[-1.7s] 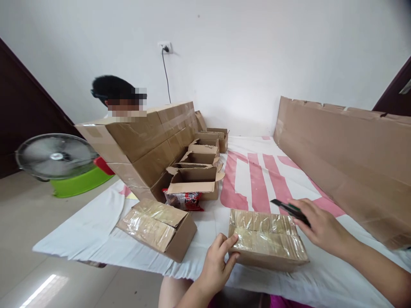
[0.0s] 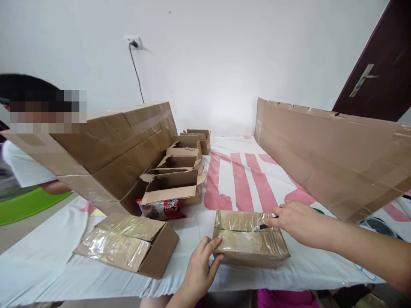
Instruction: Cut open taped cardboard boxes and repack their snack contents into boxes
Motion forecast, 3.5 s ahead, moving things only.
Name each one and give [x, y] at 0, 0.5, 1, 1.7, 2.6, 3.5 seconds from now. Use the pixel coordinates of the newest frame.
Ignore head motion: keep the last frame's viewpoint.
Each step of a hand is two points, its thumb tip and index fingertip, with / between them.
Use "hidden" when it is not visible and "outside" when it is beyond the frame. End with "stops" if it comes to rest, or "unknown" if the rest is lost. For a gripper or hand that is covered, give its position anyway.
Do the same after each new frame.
green utility knife: [286, 220] [285, 220] [292, 218] [277, 224] [301, 224] [314, 257]
left hand: [220, 254]/[222, 239] [220, 253]/[222, 238] [216, 254]/[218, 237] [220, 254]/[222, 239] [216, 253]/[209, 230] [223, 247]/[223, 232]
right hand: [287, 221]/[268, 224] [273, 226]/[264, 228] [286, 225]/[266, 226] [269, 231]/[255, 227] [297, 225]/[284, 211] [274, 229]/[270, 234]

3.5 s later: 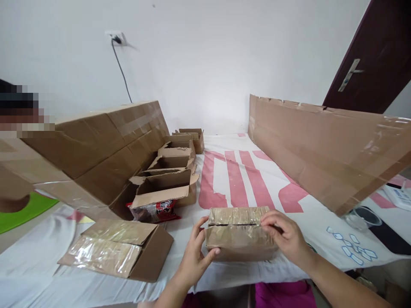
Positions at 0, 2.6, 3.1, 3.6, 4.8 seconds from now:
left hand: [218, 246]/[217, 230] [214, 238]/[212, 230] [215, 236]/[212, 229] [207, 265]/[208, 256] unknown

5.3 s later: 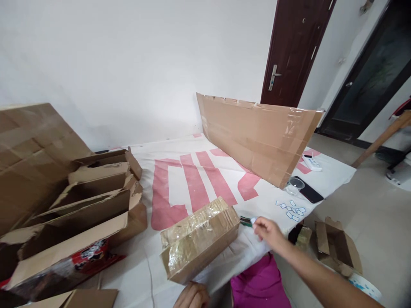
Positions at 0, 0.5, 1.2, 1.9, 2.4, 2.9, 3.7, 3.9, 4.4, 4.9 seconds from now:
taped cardboard box: [200, 239] [200, 239] [206, 243] [200, 237] [205, 235] [203, 237] [139, 253] stops
pack of wet wipes: hidden hidden [188, 254] [188, 254] [188, 254] [179, 264] [226, 229] [228, 240] [222, 214] [212, 205]
right hand: [252, 225]/[255, 232] [286, 216]/[288, 217] [241, 220]/[230, 216] [215, 243]/[213, 223] [220, 236]/[210, 224] [210, 241]/[196, 231] [236, 213]/[232, 205] [239, 226]/[234, 217] [227, 226]/[235, 205] [220, 206]/[221, 199]

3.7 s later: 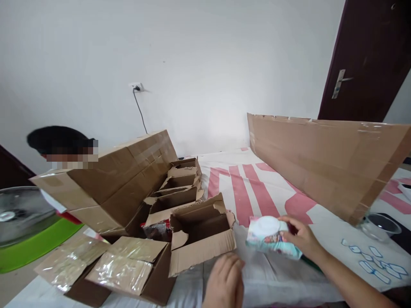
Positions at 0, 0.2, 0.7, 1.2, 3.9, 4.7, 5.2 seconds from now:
taped cardboard box: [201, 234] [201, 234] [201, 234] [201, 234] [178, 195] [171, 201] [172, 198]
pack of wet wipes: [272, 236] [273, 250] [266, 225] [256, 214] hidden [254, 242] [205, 221]
left hand: [232, 272]/[241, 253] [252, 270]/[243, 242] [256, 240]/[244, 221] [253, 231]/[239, 210] [164, 171]/[162, 169] [172, 207]/[172, 203] [175, 206]/[175, 199]
right hand: [281, 231]/[277, 221] [285, 248]/[279, 235] [271, 243]/[280, 223] [263, 220]/[264, 213] [189, 203]/[191, 202] [274, 252]/[255, 221] [209, 220]/[209, 214]

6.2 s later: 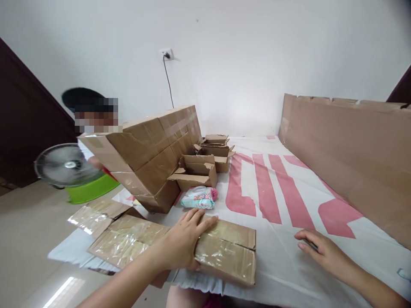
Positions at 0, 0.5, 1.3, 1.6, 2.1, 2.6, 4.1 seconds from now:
green utility knife: [311, 245] [321, 244] [269, 213] [273, 216] [319, 218] [335, 262] [335, 262]
taped cardboard box: [222, 249] [265, 228] [256, 230] [258, 229] [266, 228] [268, 238] [266, 230]
left hand: [198, 270]/[216, 219] [250, 242]/[252, 226] [243, 245]/[247, 233] [243, 244]/[246, 233] [239, 242]/[237, 227] [234, 246]/[238, 250] [235, 246]/[244, 240]
right hand: [299, 241]/[295, 240] [325, 248]/[315, 235] [255, 220]/[246, 216] [260, 223]/[251, 217] [329, 223]/[308, 211] [306, 228]/[299, 222] [244, 228]/[245, 222]

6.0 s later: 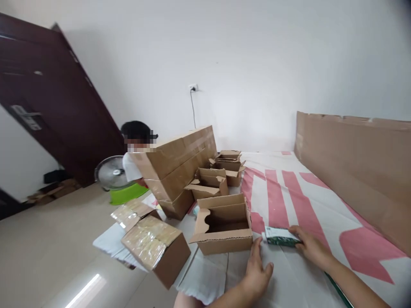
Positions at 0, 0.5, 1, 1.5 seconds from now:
taped cardboard box: [222, 225] [222, 225] [206, 219] [211, 196]
small green and white packet: [281, 236] [242, 264] [217, 251] [219, 221]
left hand: [270, 268]/[260, 238] [229, 275]/[227, 250] [214, 259]/[196, 237] [218, 226]/[204, 208]
right hand: [300, 247]/[288, 232] [259, 270]/[250, 235] unknown

